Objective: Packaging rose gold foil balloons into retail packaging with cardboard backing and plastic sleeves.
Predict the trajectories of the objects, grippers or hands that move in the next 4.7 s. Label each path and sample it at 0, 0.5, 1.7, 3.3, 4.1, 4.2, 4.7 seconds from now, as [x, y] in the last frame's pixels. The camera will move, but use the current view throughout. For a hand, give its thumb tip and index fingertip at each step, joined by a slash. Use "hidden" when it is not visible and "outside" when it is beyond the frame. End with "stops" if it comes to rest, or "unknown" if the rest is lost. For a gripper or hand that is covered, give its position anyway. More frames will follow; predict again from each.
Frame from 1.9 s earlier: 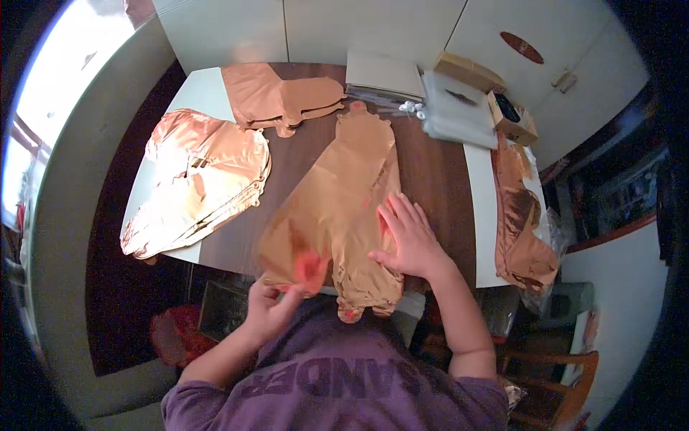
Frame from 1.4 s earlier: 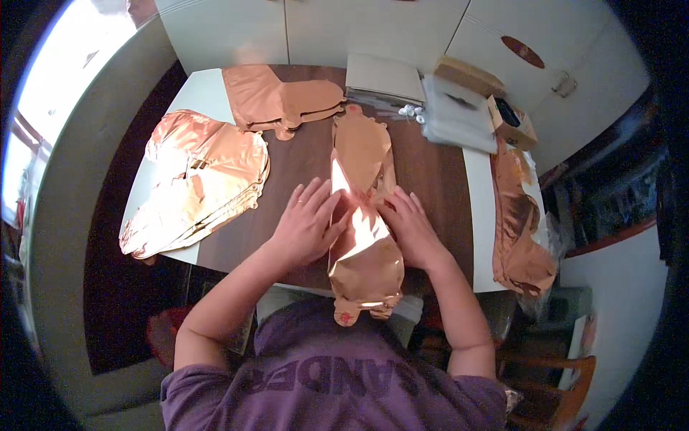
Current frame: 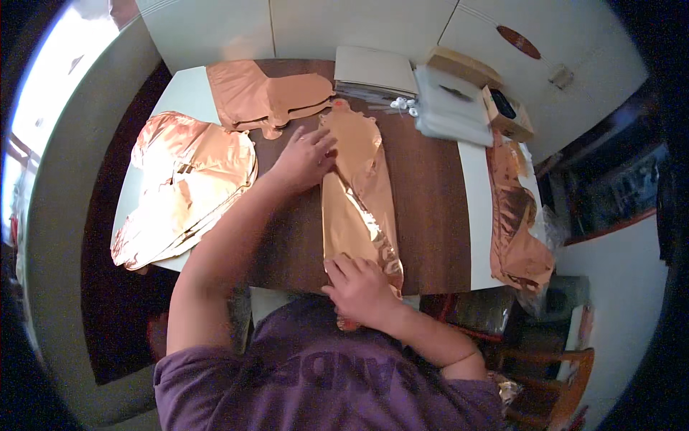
rose gold foil letter balloon bundle: [361, 210] [364, 208] [371, 204] [376, 196] [369, 189] stops
left hand: [330, 160]/[333, 141] [362, 242]/[348, 191] [375, 257]/[372, 200] [379, 260]/[375, 204] [328, 91]/[320, 85] [326, 94]/[318, 86] [314, 101]/[311, 91]
right hand: [330, 285]/[329, 259] [373, 233]/[386, 196] [377, 186]/[386, 154] [353, 75]/[355, 79] [454, 100]/[453, 103] [468, 107]/[468, 110] [526, 164]/[527, 162]

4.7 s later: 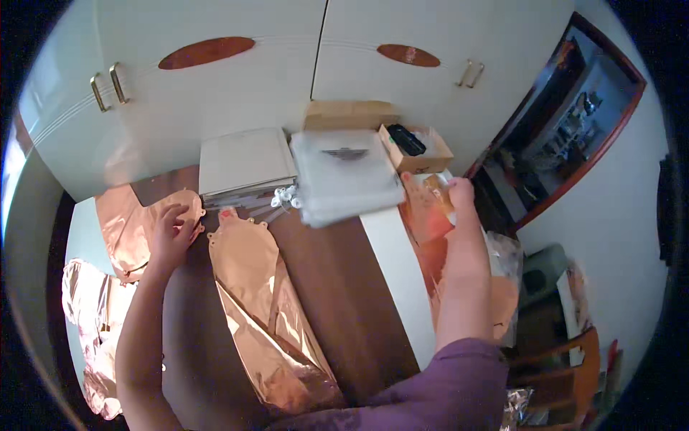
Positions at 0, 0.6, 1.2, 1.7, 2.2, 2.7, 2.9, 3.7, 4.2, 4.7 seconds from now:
rose gold foil letter balloon bundle: [267, 312] [267, 312] [267, 312] [267, 312] [302, 362] [304, 370] [302, 370] [307, 403] [311, 408] [292, 353]
FALL printed cardboard backing card: [245, 161] [245, 161] [232, 161] [238, 160] [268, 310] [261, 361] [265, 357] [278, 374] [279, 377] [277, 371]
left hand: [190, 221]/[185, 208] [204, 193]/[204, 174] [211, 194]/[210, 182] [221, 270]/[218, 249] [289, 402]/[272, 365] [269, 377]/[265, 350] [251, 371]/[256, 348] [257, 398]/[271, 381] [255, 398]/[274, 387] [253, 395]/[257, 387]
right hand: [451, 183]/[452, 180] [434, 159]/[441, 163] [264, 182]/[264, 173] [276, 173]/[279, 175] [315, 318]/[308, 315] [355, 409]/[331, 356] [354, 392]/[327, 364] [340, 408]/[332, 404] [342, 409]/[333, 404] [324, 373]/[328, 359]

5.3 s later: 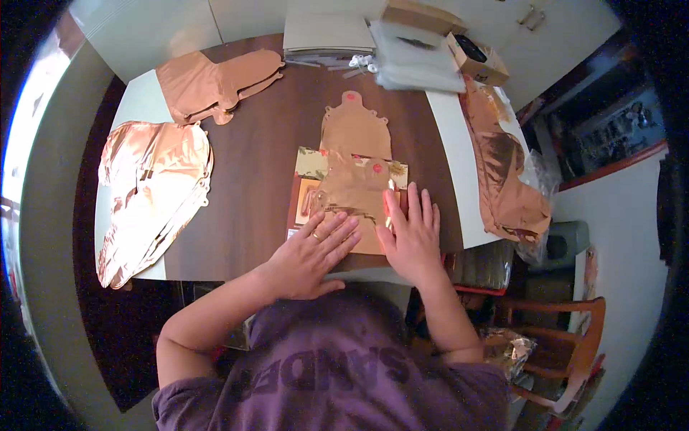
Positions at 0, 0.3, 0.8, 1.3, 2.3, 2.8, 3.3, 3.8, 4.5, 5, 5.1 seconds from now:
rose gold foil letter balloon bundle: [355, 189] [354, 183] [351, 194] [347, 163] [355, 216] [354, 231] [364, 240] [367, 200] [339, 201] stops
FALL printed cardboard backing card: [348, 199] [348, 202] [401, 98] [347, 233] [348, 233] [353, 251] [361, 259] [364, 216] [345, 220] stops
left hand: [343, 286]/[357, 233] [342, 290]/[357, 235] [340, 299]/[357, 246] [337, 263]/[348, 230] [319, 247]/[316, 226] [334, 258]/[340, 198] [324, 258]/[328, 204] [356, 238]/[345, 190] [336, 250]/[326, 199] [329, 241]/[318, 191] [327, 227]/[316, 183]
right hand: [383, 226]/[393, 190] [396, 173]/[408, 158] [462, 109]/[458, 99] [390, 196]/[393, 175] [383, 223]/[374, 207] [374, 267]/[379, 213] [382, 272]/[377, 252] [368, 230]/[365, 218] [339, 244]/[357, 194] [335, 258]/[356, 194] [334, 257]/[357, 192]

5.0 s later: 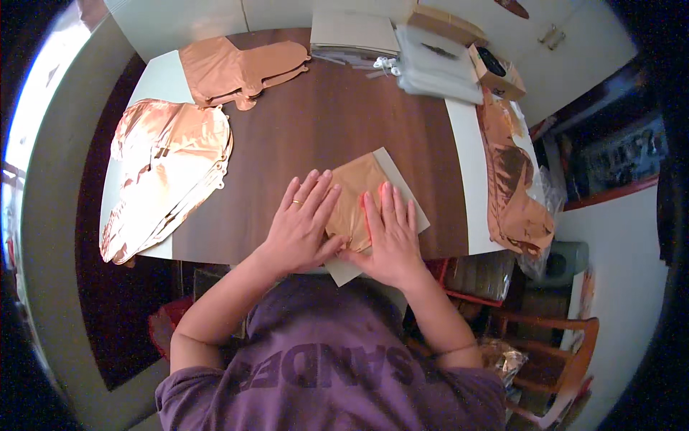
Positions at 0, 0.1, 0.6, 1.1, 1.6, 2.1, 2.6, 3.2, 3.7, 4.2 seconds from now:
rose gold foil letter balloon bundle: [351, 203] [351, 201] [374, 220] [376, 227] [382, 240] [379, 227] [365, 220] [341, 228] [337, 225] [350, 233]
FALL printed cardboard backing card: [355, 215] [355, 216] [372, 228] [374, 232] [381, 247] [378, 240] [358, 232] [345, 236] [342, 235] [345, 241]
left hand: [340, 234]/[335, 185] [339, 221]/[333, 177] [350, 200]/[341, 187] [349, 197]/[344, 185] [354, 216]/[350, 204] [356, 199]/[342, 178] [362, 246]/[346, 193] [345, 254]/[327, 200] [347, 260]/[329, 196] [328, 280]/[343, 218]
right hand: [343, 252]/[371, 191] [343, 251]/[372, 190] [381, 279]/[407, 269] [385, 278]/[378, 276] [382, 280]/[378, 275] [377, 265]/[373, 260] [347, 289]/[342, 300] [341, 222]/[351, 179] [342, 213]/[355, 170] [392, 276]/[391, 276]

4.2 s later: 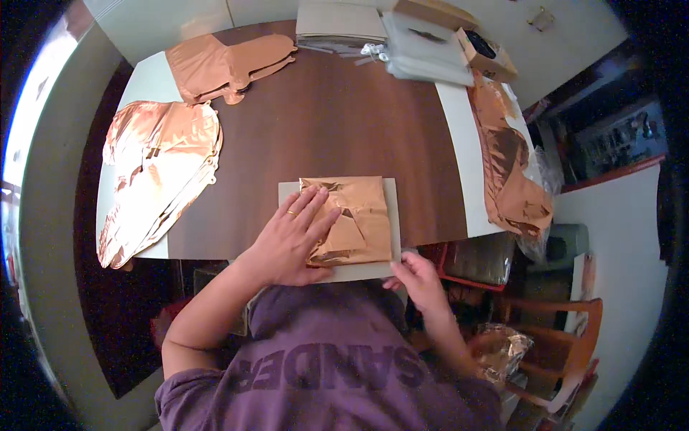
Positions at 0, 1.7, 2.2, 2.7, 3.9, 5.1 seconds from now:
rose gold foil letter balloon bundle: [344, 221] [336, 205] [341, 212] [346, 209] [343, 203] [325, 185]
FALL printed cardboard backing card: [340, 230] [333, 212] stops
left hand: [326, 270]/[337, 205] [310, 253]/[314, 226] [312, 255]/[318, 233] [291, 242]/[282, 210] [310, 221]/[291, 190] [292, 237]/[304, 209]
right hand: [391, 262]/[389, 263] [370, 175]/[370, 163] [383, 229]/[383, 240] [390, 224]/[385, 230] [398, 213]/[392, 198] [377, 216]/[374, 208]

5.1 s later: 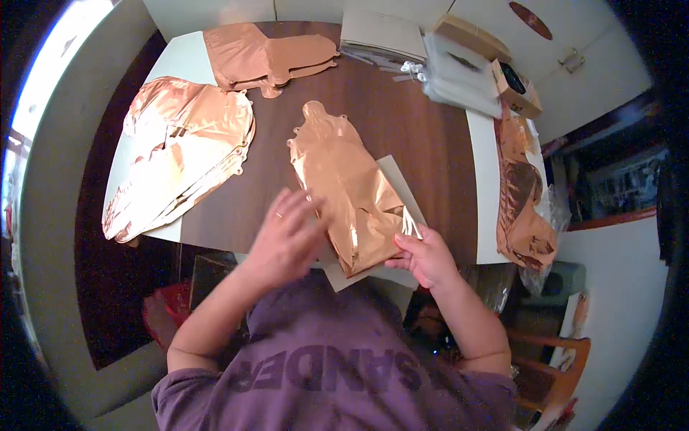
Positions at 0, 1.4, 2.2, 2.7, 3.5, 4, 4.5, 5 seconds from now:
rose gold foil letter balloon bundle: [350, 194] [360, 190] [357, 191] [358, 190] [358, 187] [364, 183] [368, 181] [361, 184]
left hand: [312, 240]/[329, 215] [343, 277]/[352, 248] [328, 263]/[335, 227] [329, 263]/[335, 223] [331, 262]/[331, 217] [320, 252]/[306, 222] [329, 256]/[321, 239] [329, 263]/[321, 258]
right hand: [397, 232]/[393, 224] [425, 232]/[432, 217] [399, 252]/[398, 246] [394, 260]/[392, 258] [392, 253]/[397, 263] [397, 247]/[398, 254] [402, 243]/[407, 254] [402, 242]/[403, 252]

